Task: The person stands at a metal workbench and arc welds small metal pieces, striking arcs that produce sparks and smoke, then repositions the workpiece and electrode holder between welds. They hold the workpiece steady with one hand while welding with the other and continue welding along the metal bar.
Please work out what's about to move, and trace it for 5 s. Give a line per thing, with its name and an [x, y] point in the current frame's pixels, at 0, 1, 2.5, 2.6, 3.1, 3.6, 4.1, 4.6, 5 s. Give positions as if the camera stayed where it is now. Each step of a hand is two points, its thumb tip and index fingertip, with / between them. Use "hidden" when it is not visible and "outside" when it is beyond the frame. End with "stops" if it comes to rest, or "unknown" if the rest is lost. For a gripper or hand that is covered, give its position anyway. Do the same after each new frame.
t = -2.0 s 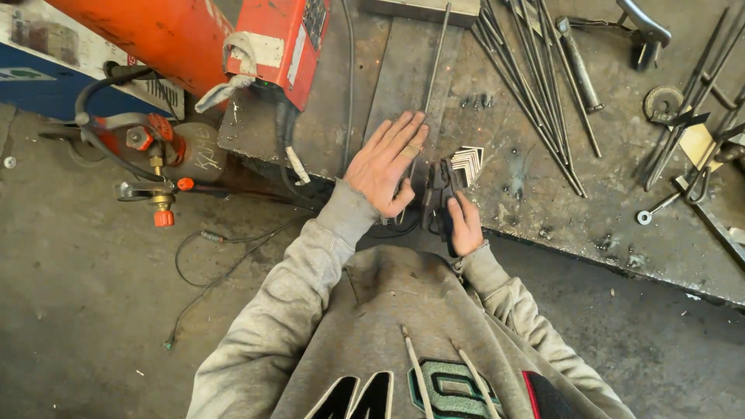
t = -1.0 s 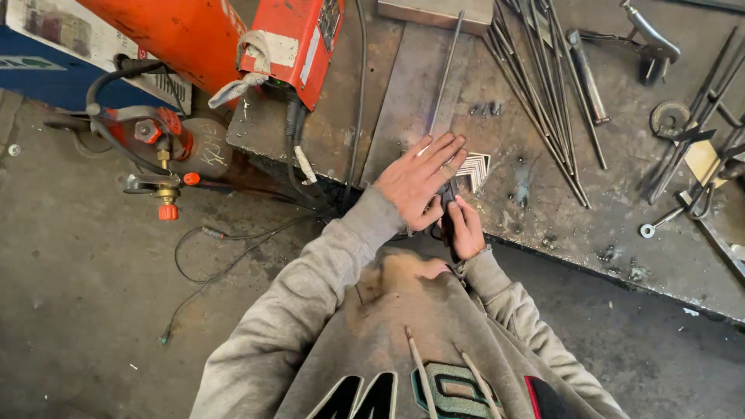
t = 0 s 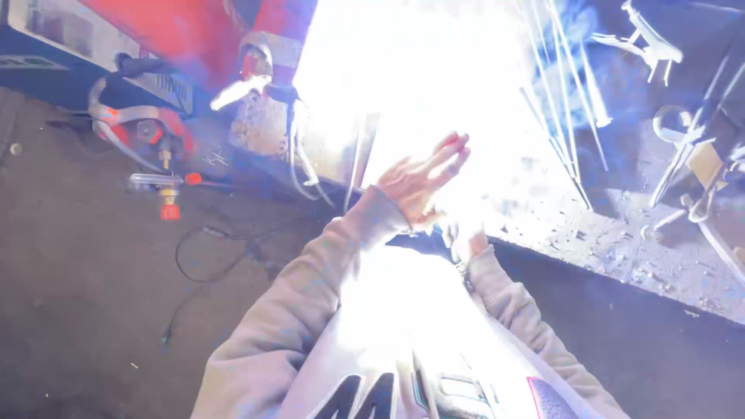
black electrode holder: hidden [448, 211] [475, 210] [485, 212] [534, 220] [549, 214] [543, 201] [548, 213] [548, 213]
left hand: [442, 210]/[467, 147] [420, 196]/[445, 138] [412, 192]/[416, 154] [391, 208]/[396, 183] [494, 272]/[499, 269] [406, 245]/[398, 244] [411, 216]/[405, 223] [406, 208]/[409, 229] [405, 207]/[408, 230]
right hand: [457, 207]/[452, 218] [460, 207]/[444, 206] [462, 225]/[466, 224] [487, 216]/[468, 233] [534, 255]/[515, 232] [542, 243]/[572, 220] [535, 229]/[574, 214] [510, 269]/[530, 255] [501, 268]/[518, 254]

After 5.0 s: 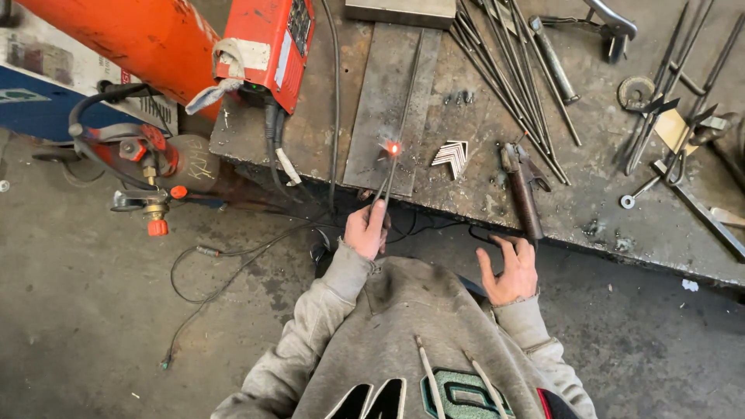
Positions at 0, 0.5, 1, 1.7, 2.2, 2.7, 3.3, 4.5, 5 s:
looped steel rod with small angle tab: [402, 126] [406, 126] [404, 139] [387, 140] [363, 132] [353, 128] stops
short metal pick with ring end: [643, 190] [643, 190] [640, 201] [430, 188] [432, 198] [398, 165] [378, 150] [383, 146] [385, 143]
left hand: [381, 203]/[387, 225] [354, 208]/[363, 214] [366, 224]/[376, 239] [362, 223]/[365, 250] [355, 214]/[345, 226] [355, 211]/[353, 231] [361, 213]/[355, 233] [356, 212]/[352, 235] [354, 214]/[351, 238]
right hand: [480, 251]/[495, 236] [524, 255]/[539, 246] [620, 208]/[644, 215] [441, 188]/[449, 183] [443, 197]/[450, 195] [407, 167]/[408, 156] [388, 150]/[387, 143] [397, 145]/[394, 138] [401, 142]/[397, 135]

